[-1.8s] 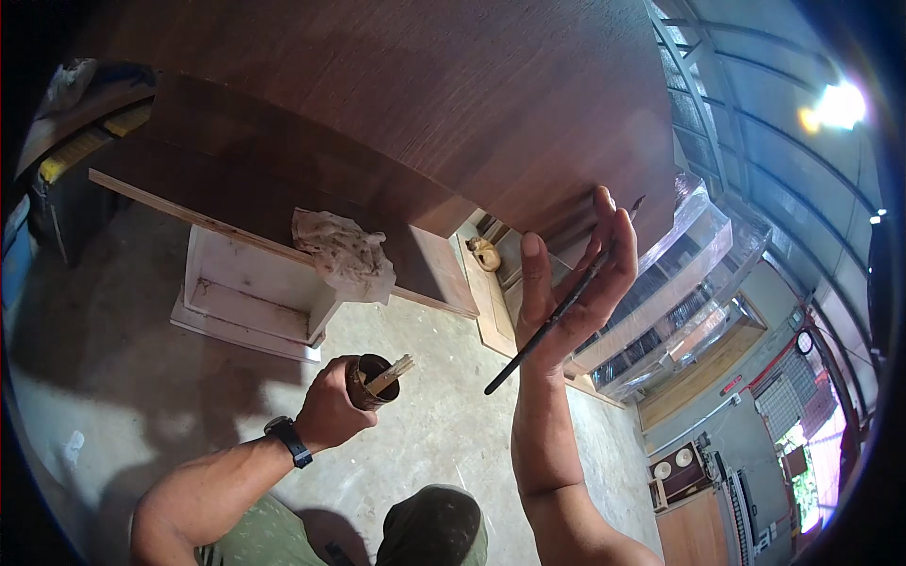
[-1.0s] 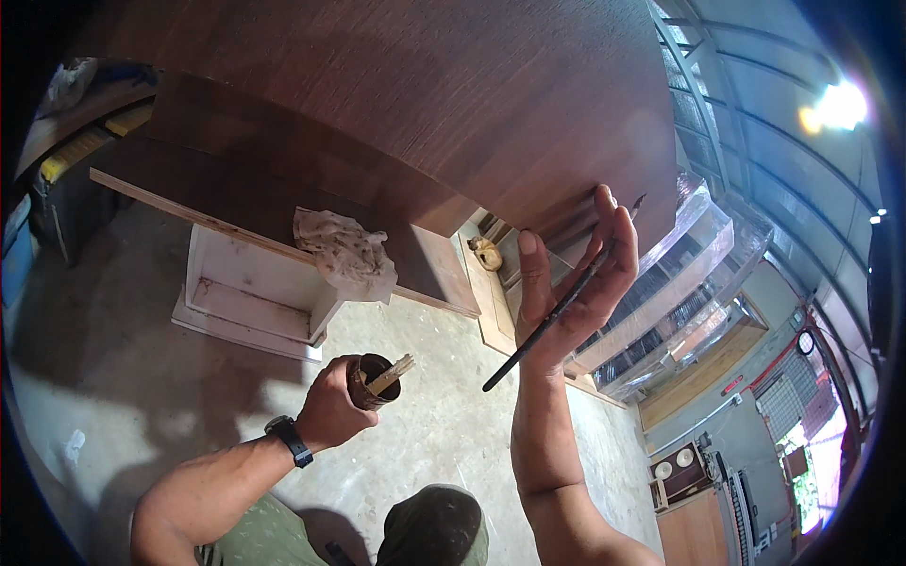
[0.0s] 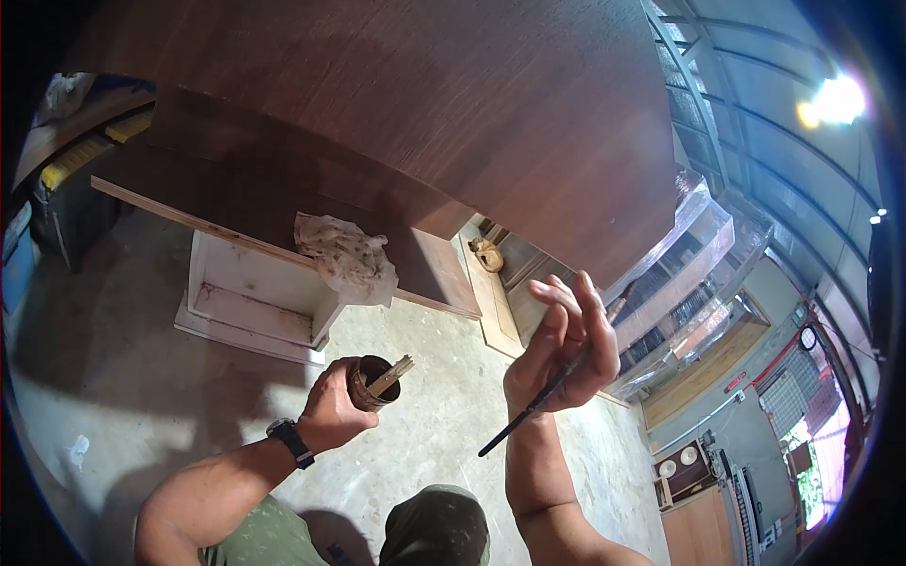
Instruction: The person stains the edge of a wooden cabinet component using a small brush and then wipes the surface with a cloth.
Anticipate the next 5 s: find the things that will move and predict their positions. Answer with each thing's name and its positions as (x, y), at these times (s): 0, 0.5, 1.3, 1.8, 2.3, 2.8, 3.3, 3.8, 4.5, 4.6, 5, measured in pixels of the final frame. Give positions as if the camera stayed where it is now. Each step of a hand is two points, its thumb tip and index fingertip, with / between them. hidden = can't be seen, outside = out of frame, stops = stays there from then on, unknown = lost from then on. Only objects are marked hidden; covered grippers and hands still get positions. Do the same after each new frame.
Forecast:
thin black paintbrush: (556, 382) (559, 310) (562, 307) (563, 307) (560, 309) (560, 305) (564, 306) (564, 307) (575, 354) (568, 330) (559, 310)
right hand: (551, 310)/(601, 308) (524, 238)/(602, 228) (526, 237)/(602, 221) (529, 237)/(604, 222) (526, 239)/(602, 222) (520, 237)/(602, 219) (525, 239)/(601, 222) (528, 240)/(601, 222) (551, 278)/(611, 272) (538, 257)/(607, 250) (530, 242)/(600, 230)

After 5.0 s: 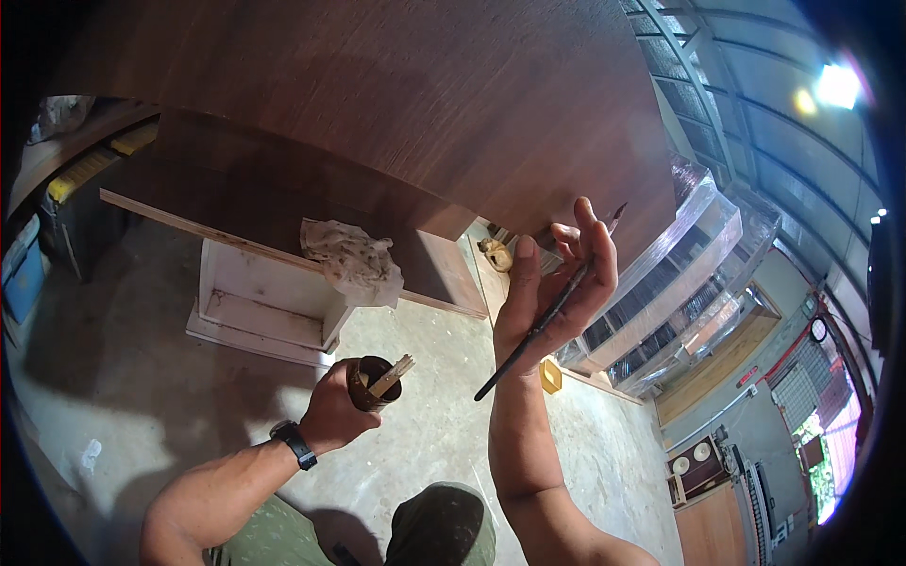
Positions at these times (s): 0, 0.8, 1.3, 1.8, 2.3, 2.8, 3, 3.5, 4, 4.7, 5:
thin black paintbrush: (556, 307) (557, 306) (568, 319) (560, 324) (553, 311) (547, 300) (549, 302) (563, 325) (544, 295) (557, 318) (554, 313)
right hand: (525, 240)/(595, 226) (526, 239)/(595, 221) (560, 255)/(605, 237) (530, 251)/(596, 243) (528, 240)/(591, 225) (520, 233)/(585, 216) (521, 234)/(586, 217) (556, 259)/(601, 240) (518, 228)/(591, 218) (553, 251)/(601, 235) (523, 237)/(586, 225)

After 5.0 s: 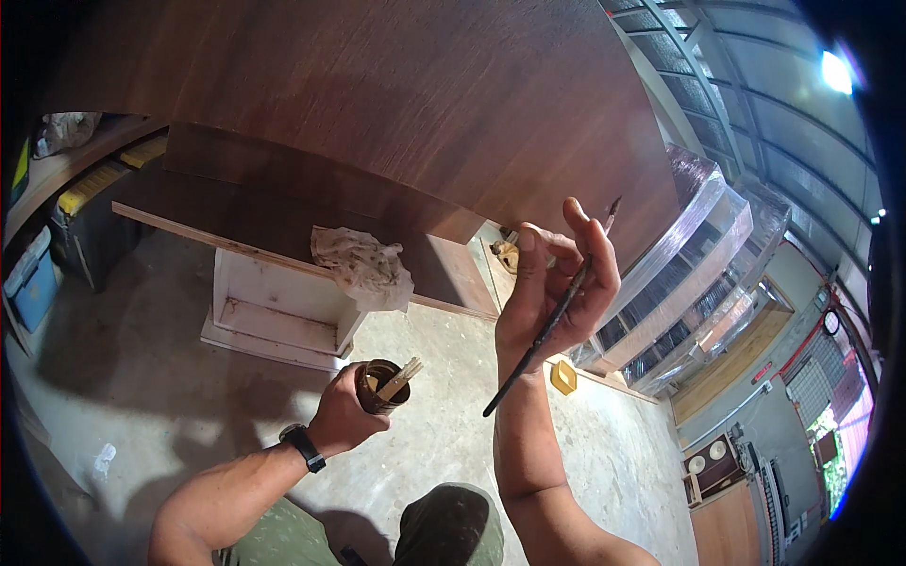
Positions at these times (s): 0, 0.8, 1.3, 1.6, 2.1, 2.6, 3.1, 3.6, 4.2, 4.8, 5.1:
thin black paintbrush: (559, 313) (554, 298) (551, 293) (551, 294) (549, 293) (559, 300) (552, 297) (553, 296) (550, 292) (551, 292) (560, 305)
right hand: (527, 238)/(588, 224) (521, 232)/(589, 213) (512, 229)/(587, 203) (515, 227)/(587, 205) (515, 228)/(588, 203) (528, 236)/(592, 208) (520, 229)/(589, 216) (518, 233)/(588, 213) (516, 226)/(586, 205) (522, 230)/(586, 206) (533, 237)/(592, 214)

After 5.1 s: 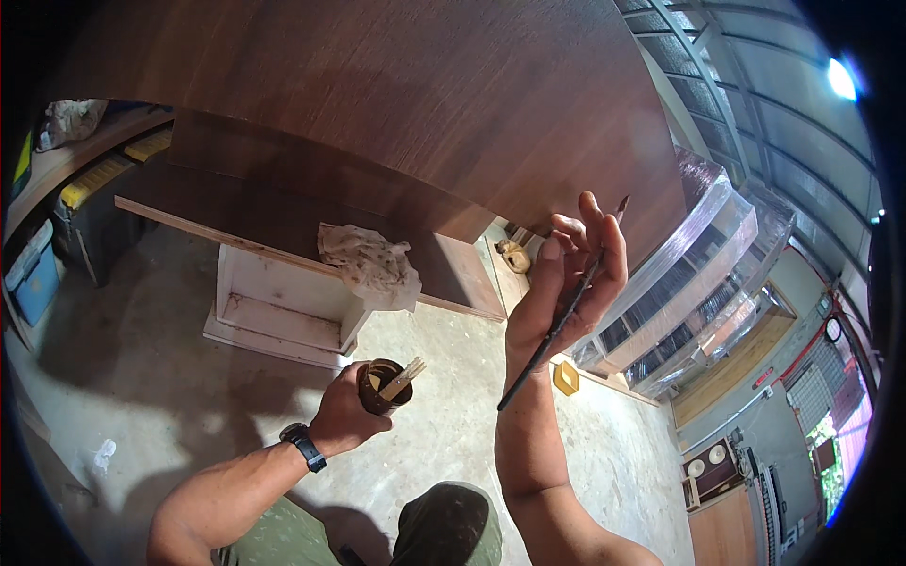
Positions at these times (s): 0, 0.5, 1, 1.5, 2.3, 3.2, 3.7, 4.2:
thin black paintbrush: (572, 308) (572, 319) (582, 335) (587, 397) (451, 421) (501, 419) (527, 414) (495, 447)
small brown stain can with stir stick: (385, 386) (385, 386) (388, 385) (410, 383) (425, 385) (429, 387) (419, 401) (422, 421)
left hand: (396, 423)/(381, 370) (395, 423)/(380, 371) (393, 419)/(380, 369) (411, 409)/(399, 365) (419, 414)/(406, 369) (422, 411)/(417, 373) (410, 425)/(413, 372) (414, 440)/(425, 389)
right hand: (546, 239)/(606, 218) (557, 260)/(607, 238) (562, 270)/(606, 261) (572, 339)/(604, 336) (429, 372)/(406, 370) (475, 382)/(472, 381) (507, 413)/(512, 397) (459, 443)/(466, 438)

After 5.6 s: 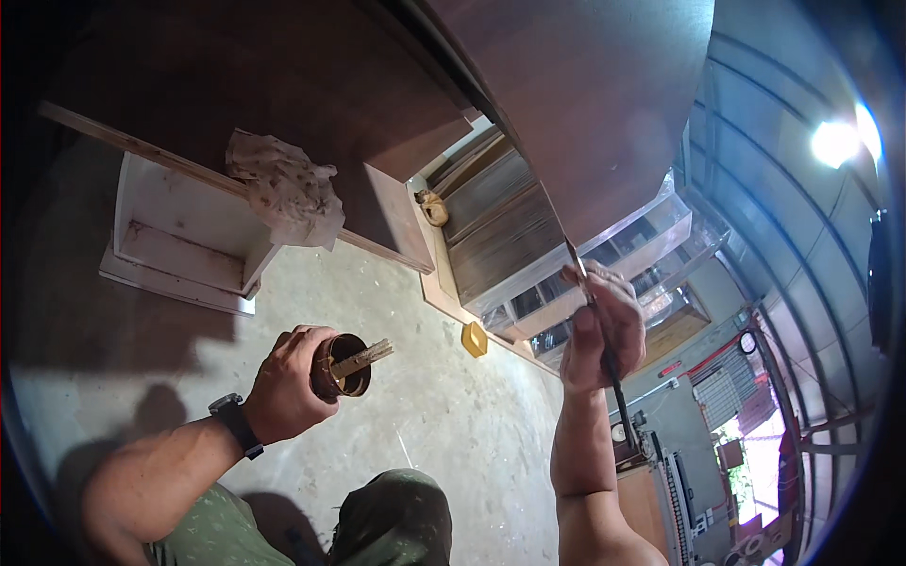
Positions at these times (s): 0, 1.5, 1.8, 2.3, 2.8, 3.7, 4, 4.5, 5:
thin black paintbrush: (604, 344) (592, 292) (587, 293) (584, 293) (581, 294) stops
small brown stain can with stir stick: (341, 366) (331, 363) (330, 363) (325, 363) stops
right hand: (574, 301)/(587, 287) (551, 234)/(557, 232) (551, 233)/(555, 229) (548, 234)/(551, 228) (546, 236)/(549, 227) (546, 238)/(550, 232) stops

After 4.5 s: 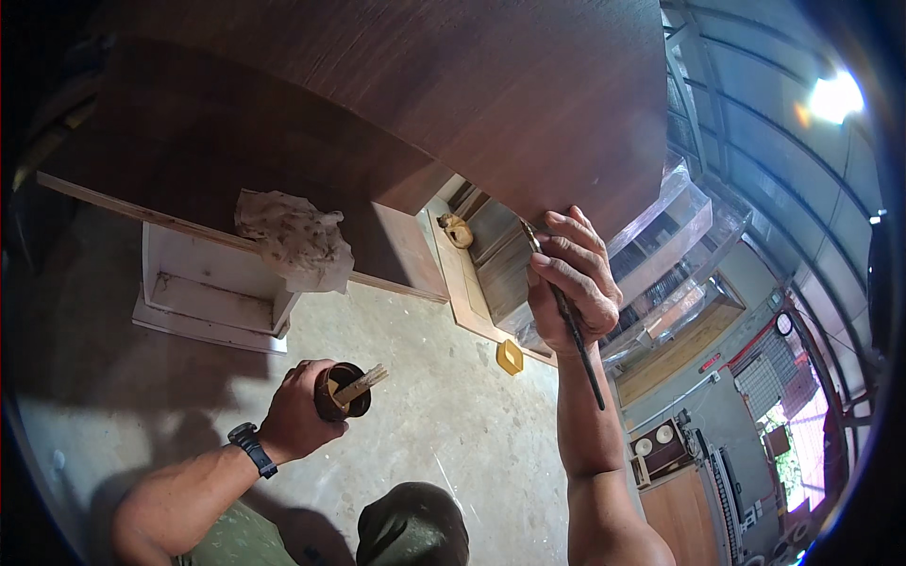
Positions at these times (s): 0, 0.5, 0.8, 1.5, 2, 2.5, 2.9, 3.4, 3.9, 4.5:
thin black paintbrush: (568, 313) (567, 314) (568, 314) (570, 315) (572, 315) (573, 315) (566, 337) (417, 440) (409, 406) (405, 396)
small brown stain can with stir stick: (343, 392) (344, 391) (343, 393) (343, 393) (340, 393) (339, 393) (325, 391) (310, 388) (300, 386) (310, 387)
left hand: (345, 425)/(338, 372) (345, 425)/(339, 371) (343, 425)/(338, 371) (343, 426)/(338, 370) (341, 428)/(335, 370) (342, 429)/(334, 372) (329, 424)/(325, 367) (325, 411)/(319, 373) (309, 404)/(311, 368) (319, 401)/(321, 370)
right hand: (527, 256)/(530, 258) (532, 261)/(530, 258) (533, 263)/(532, 260) (535, 262)/(536, 258) (538, 262)/(539, 260) (539, 262)/(541, 261) (535, 295)/(541, 286) (403, 401)/(418, 388) (404, 376)/(419, 370) (405, 372)/(419, 366)

